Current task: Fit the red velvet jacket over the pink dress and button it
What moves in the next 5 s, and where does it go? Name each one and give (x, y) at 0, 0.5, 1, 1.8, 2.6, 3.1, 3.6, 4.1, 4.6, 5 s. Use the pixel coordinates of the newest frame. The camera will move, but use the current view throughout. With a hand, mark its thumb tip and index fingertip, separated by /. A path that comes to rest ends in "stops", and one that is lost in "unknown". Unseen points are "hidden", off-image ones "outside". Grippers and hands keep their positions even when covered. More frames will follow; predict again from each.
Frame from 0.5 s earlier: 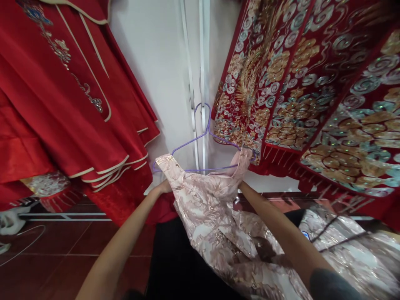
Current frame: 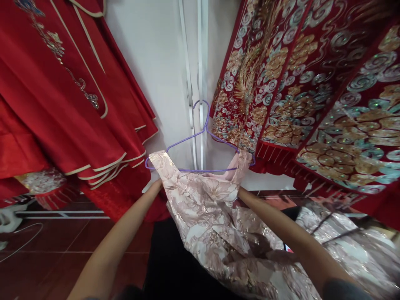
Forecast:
red velvet jacket: hidden (160, 203) (204, 167) (203, 163) (203, 162) (210, 177) (207, 182) (206, 184) (204, 187) (204, 186)

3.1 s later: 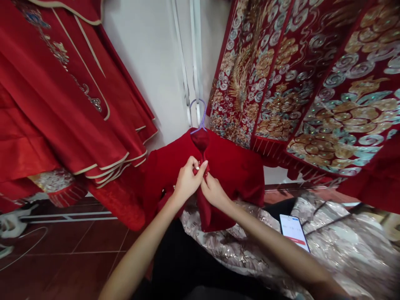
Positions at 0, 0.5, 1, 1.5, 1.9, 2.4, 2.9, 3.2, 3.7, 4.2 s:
red velvet jacket: (209, 171) (207, 176) (206, 177) (205, 180) (204, 179) (203, 175) (202, 176) (202, 177) (199, 173) (199, 174)
left hand: (201, 162)/(195, 168) (201, 172)/(199, 169) (201, 172)/(201, 169) (202, 171)/(203, 169) (204, 172)/(205, 169) (205, 183)/(200, 179) (198, 194)/(203, 190) (185, 195)/(179, 186) (183, 188)/(177, 181) (180, 185)/(179, 181)
right hand: (201, 175)/(198, 174) (215, 174)/(213, 166) (209, 169)/(204, 166) (207, 168)/(205, 165) (207, 171)/(206, 160) (216, 193)/(222, 189) (198, 211)/(194, 198) (188, 198)/(190, 192) (185, 185)/(182, 181) (183, 182)/(179, 180)

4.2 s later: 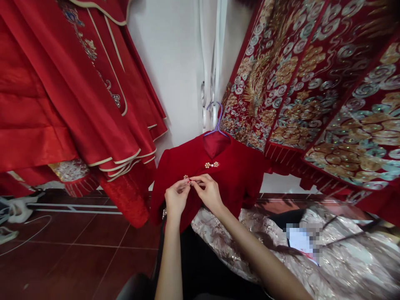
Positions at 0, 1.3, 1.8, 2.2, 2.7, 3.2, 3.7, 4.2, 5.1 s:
red velvet jacket: (209, 175) (209, 181) (209, 182) (209, 182) (210, 182) (210, 182) (211, 183) (213, 182) (215, 182)
left hand: (190, 184)/(189, 180) (195, 218)/(191, 213) (200, 216)/(197, 210) (198, 214)/(196, 210) (192, 211)/(191, 206) (200, 213)/(200, 211) (200, 212)/(198, 212) (190, 187)/(191, 186) (202, 180)/(202, 185)
right hand: (194, 182)/(190, 179) (204, 210)/(208, 206) (200, 212)/(202, 209) (200, 210)/(200, 208) (207, 208)/(206, 206) (206, 211)/(204, 204) (202, 211)/(200, 209) (214, 215)/(210, 213) (222, 218)/(219, 215)

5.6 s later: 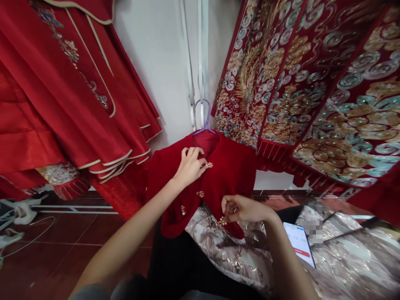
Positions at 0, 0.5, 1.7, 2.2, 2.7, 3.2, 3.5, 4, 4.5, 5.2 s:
pink brocade dress: (225, 250) (225, 250) (215, 226) (216, 223) (215, 226) (214, 228) (215, 228) (216, 233) (216, 231) (219, 232)
red velvet jacket: (206, 179) (205, 179) (202, 155) (204, 162) (209, 178) stops
left hand: (208, 166)/(206, 165) (204, 164)/(205, 160) (174, 154)/(167, 152) (163, 156)/(161, 159) (160, 152)/(165, 156) (175, 173)/(173, 174) (176, 179)/(173, 181) (168, 169)/(168, 174) (158, 165)/(158, 163) (153, 169)/(148, 159)
right hand: (227, 222)/(224, 213) (211, 177)/(213, 170) (228, 153)/(240, 153) (237, 159)/(240, 160) (250, 170)/(250, 173) (249, 198)/(240, 185) (254, 191)/(250, 183) (255, 219)/(247, 205) (249, 193)/(247, 175) (246, 193)/(240, 179)

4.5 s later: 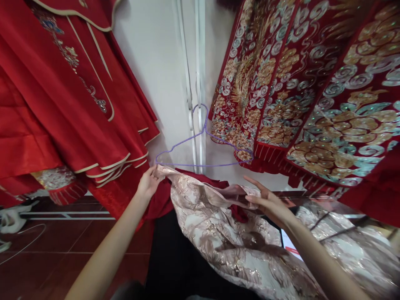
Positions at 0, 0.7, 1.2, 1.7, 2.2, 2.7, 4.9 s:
pink brocade dress: (216, 233) (219, 234) (217, 235) (208, 232) (204, 225) (206, 229) (218, 225)
left hand: (157, 168)/(157, 166) (151, 172)/(147, 162) (149, 173)/(152, 164) (147, 188)/(141, 174) (158, 161)/(160, 154) (169, 146)/(173, 151) (173, 158)/(169, 155)
right hand: (247, 195)/(244, 177) (244, 194)/(238, 181) (237, 195)/(231, 182) (193, 170)/(193, 172) (191, 169)/(193, 174) (190, 170)/(192, 175) (245, 162)/(244, 160)

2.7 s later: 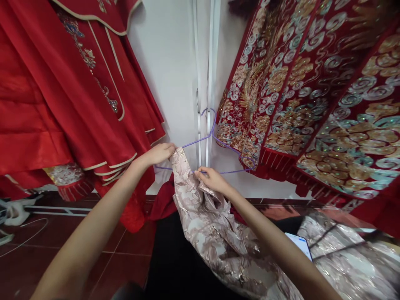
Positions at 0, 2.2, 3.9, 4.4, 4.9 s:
pink brocade dress: (212, 233) (228, 229) (222, 226) stops
left hand: (177, 147)/(180, 152) (179, 159)/(175, 156) unknown
right hand: (196, 172)/(197, 177) (252, 167)/(250, 164) unknown

